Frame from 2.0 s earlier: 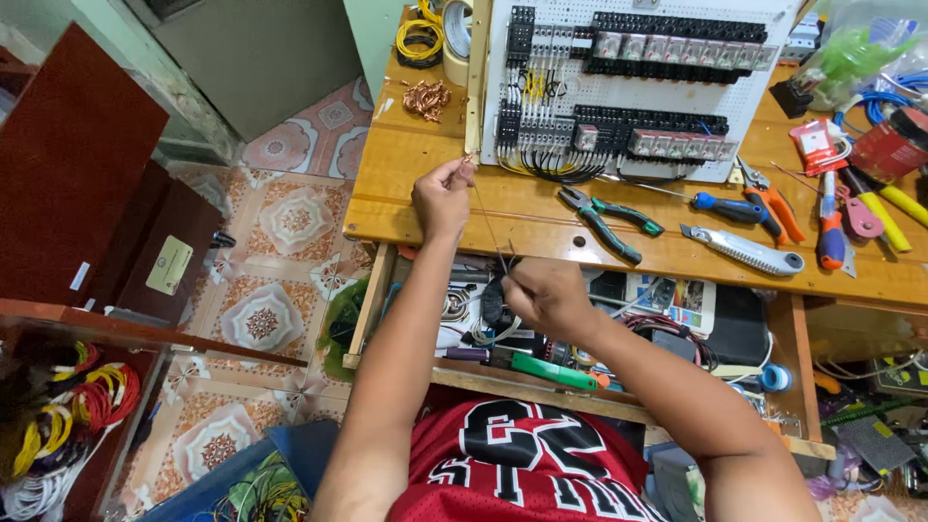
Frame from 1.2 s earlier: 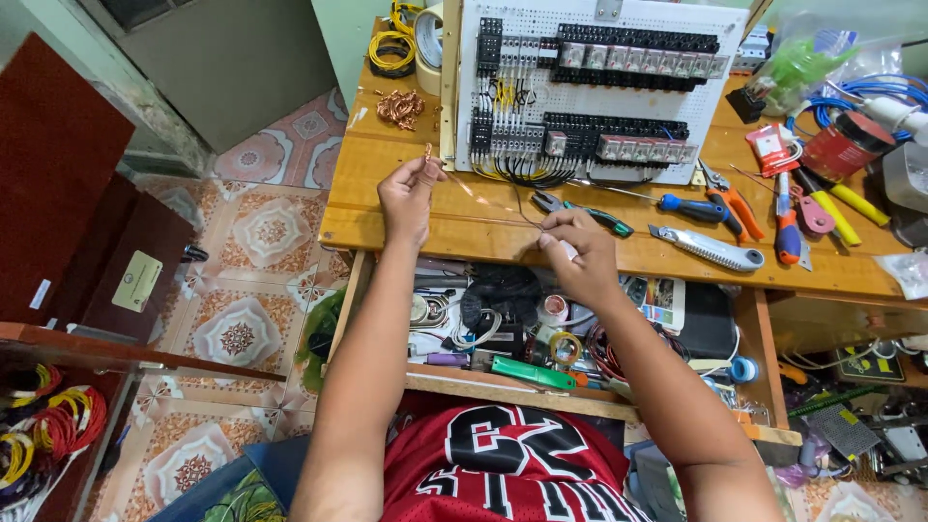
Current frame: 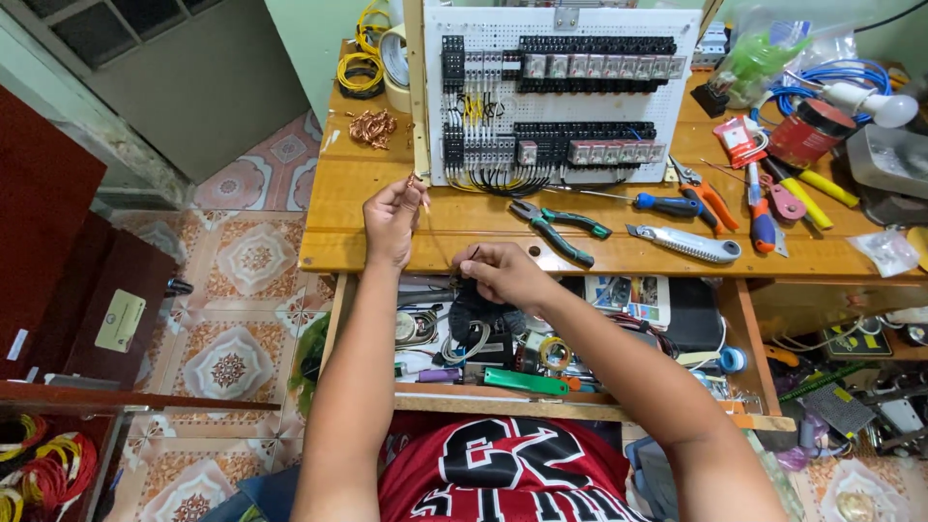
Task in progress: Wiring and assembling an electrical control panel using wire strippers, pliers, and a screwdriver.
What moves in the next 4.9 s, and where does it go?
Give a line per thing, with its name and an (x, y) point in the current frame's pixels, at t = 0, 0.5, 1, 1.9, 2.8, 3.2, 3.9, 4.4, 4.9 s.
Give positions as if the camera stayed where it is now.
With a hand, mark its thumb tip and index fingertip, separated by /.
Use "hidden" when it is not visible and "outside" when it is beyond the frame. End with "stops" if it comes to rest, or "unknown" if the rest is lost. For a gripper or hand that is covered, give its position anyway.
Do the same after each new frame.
twisted bare copper wire: (426, 204) (426, 211) (431, 219) (431, 224) (409, 203) (408, 200) (405, 204) (409, 206) (413, 213)
left hand: (416, 185)/(420, 184) (410, 180)/(416, 180) (415, 180)/(418, 180) (419, 186)/(418, 178) (382, 172)/(389, 172) stops
right hand: (464, 265)/(458, 263) (463, 269)/(458, 256) (457, 275)/(463, 292) (477, 318)/(487, 335) (483, 302)/(505, 288) (440, 279)/(465, 265) (444, 272)/(463, 253) (468, 262)/(474, 252) (469, 258)/(472, 271)

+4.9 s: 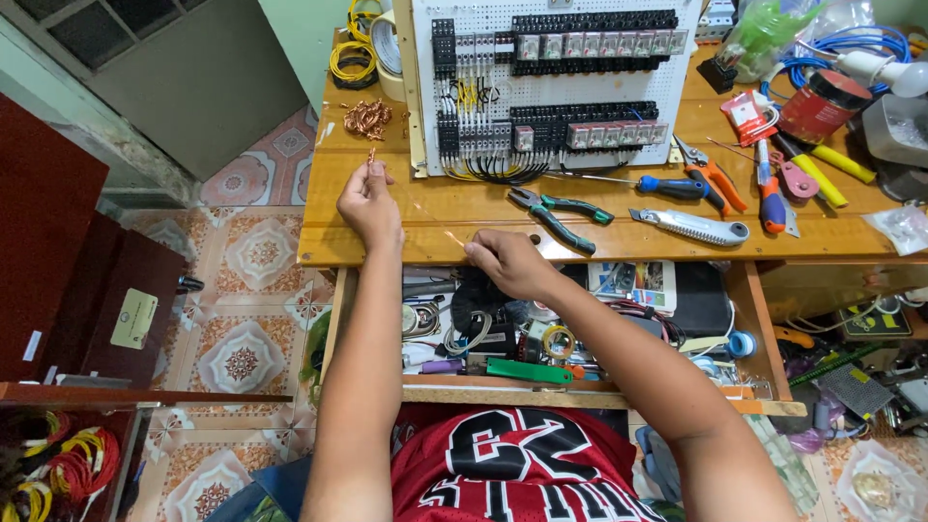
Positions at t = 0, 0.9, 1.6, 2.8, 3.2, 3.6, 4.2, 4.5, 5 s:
twisted bare copper wire: (412, 203) (415, 208) (437, 177) (469, 183) (464, 186) (474, 195) (465, 189) (461, 185) (453, 180)
left hand: (375, 165)/(380, 161) (385, 164)/(391, 159) (418, 171)/(404, 163) (446, 182)/(440, 186) (463, 189)/(457, 188) (461, 191)/(462, 192) (449, 200)/(450, 202) (433, 196)/(432, 201) (446, 184)/(449, 177)
right hand: (469, 248)/(473, 261) (460, 266)/(475, 290) (532, 210)/(534, 238) (562, 203)/(579, 213) (534, 235)/(548, 227) (364, 116)/(362, 121) (266, 115)/(253, 104) (271, 119)/(263, 100) (463, 180)/(469, 134)

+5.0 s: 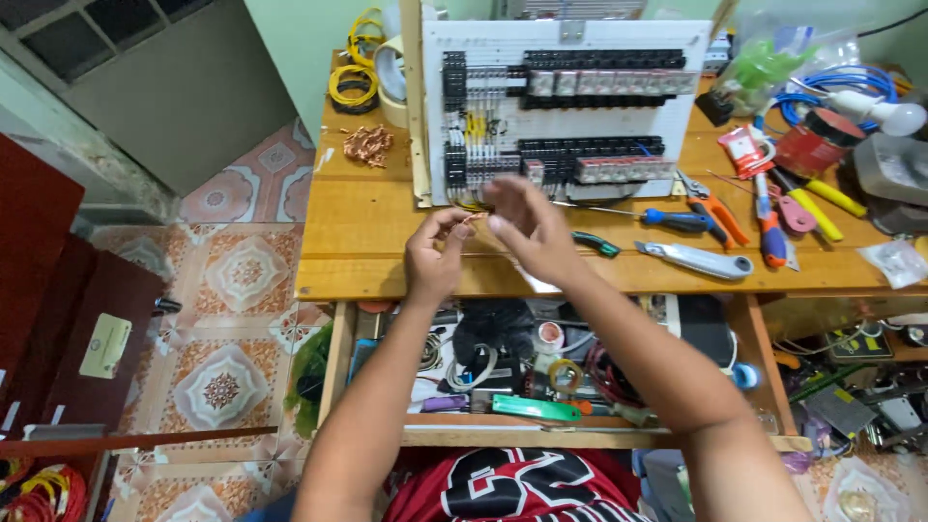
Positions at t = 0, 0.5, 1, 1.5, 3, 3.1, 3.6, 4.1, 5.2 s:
twisted bare copper wire: (474, 219) (489, 238) (488, 238) (495, 246) (492, 247) (501, 260) (481, 235) (511, 263) (507, 246)
left hand: (467, 223)/(471, 216) (487, 237)/(482, 233) (482, 237)/(475, 235) (487, 238)/(487, 236) (486, 240)/(483, 241) (500, 255)/(498, 257) (476, 229)/(473, 223) (510, 259)/(507, 257) (503, 247)/(504, 240)
right hand: (490, 223)/(496, 176) (507, 277)/(500, 272) (501, 271)/(499, 266) (506, 259)/(503, 252) (501, 260)/(494, 256) (512, 247)/(509, 242) (494, 260)/(493, 260) (518, 241)/(518, 239) (515, 241)/(514, 240)

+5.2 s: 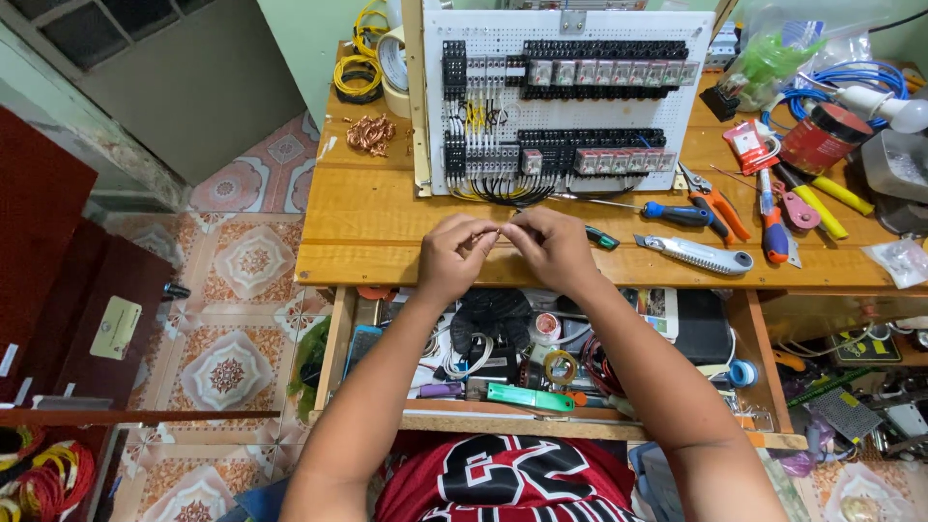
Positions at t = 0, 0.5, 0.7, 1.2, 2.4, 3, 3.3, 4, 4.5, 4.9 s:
twisted bare copper wire: (499, 232) (488, 227) (484, 226) (469, 215) (463, 218) (472, 223) (465, 220) (428, 218) (447, 231) (453, 223)
orange-handled cutting pliers: (713, 203) (713, 203) (713, 203) (713, 203) (713, 203) (710, 195) (739, 128) (511, 225) (487, 240) (502, 242)
left hand: (494, 233)/(496, 226) (498, 234)/(499, 227) (493, 229)/(494, 221) (482, 219)/(482, 213) (478, 221)/(477, 217) (486, 226)/(481, 223) (481, 222)/(475, 221) (445, 211)/(432, 211) (469, 226)/(456, 222) (474, 227)/(465, 222)
right hand: (507, 227)/(506, 227) (521, 202)/(510, 240) (546, 195)/(519, 211) (627, 177)/(624, 173) (610, 210)/(623, 206) (684, 201)/(719, 192) (740, 155)/(756, 155) (500, 259)/(493, 242) (492, 264)/(473, 223) (497, 261)/(480, 229)

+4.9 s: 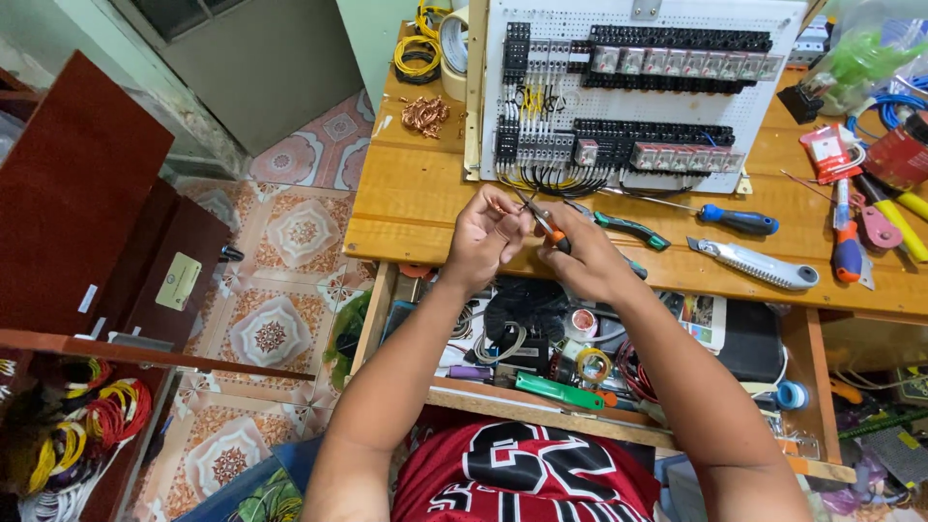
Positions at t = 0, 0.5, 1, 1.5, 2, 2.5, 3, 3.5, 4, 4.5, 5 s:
twisted bare copper wire: (500, 207) (493, 209) (493, 230) (480, 217) (468, 205) (460, 200) (452, 195) (444, 166) (401, 77) hidden hidden
orange-handled cutting pliers: (550, 229) (542, 230) (540, 232) (571, 207) (362, 99) (348, 68) (305, 23) (824, 126) (845, 197) (845, 203) (840, 204)
left hand: (521, 213)/(513, 208) (544, 219)/(503, 226) (535, 216)/(493, 242) (541, 225)/(488, 244) (478, 205)/(466, 215) (477, 201)/(465, 207) (468, 192)/(467, 188) (451, 158)/(443, 165) (404, 85)/(393, 73) (458, 134)/(424, 76) (428, 104)/(421, 110)
right hand: (541, 250)/(527, 216) (534, 255)/(521, 223) (529, 260)/(520, 222) (555, 238)/(551, 190) (409, 124)/(387, 96) (336, 95)/(280, 60) (368, 68)/(313, 0) (825, 162)/(842, 84) (831, 221)/(851, 178) (828, 227)/(853, 184) (822, 228)/(848, 186)

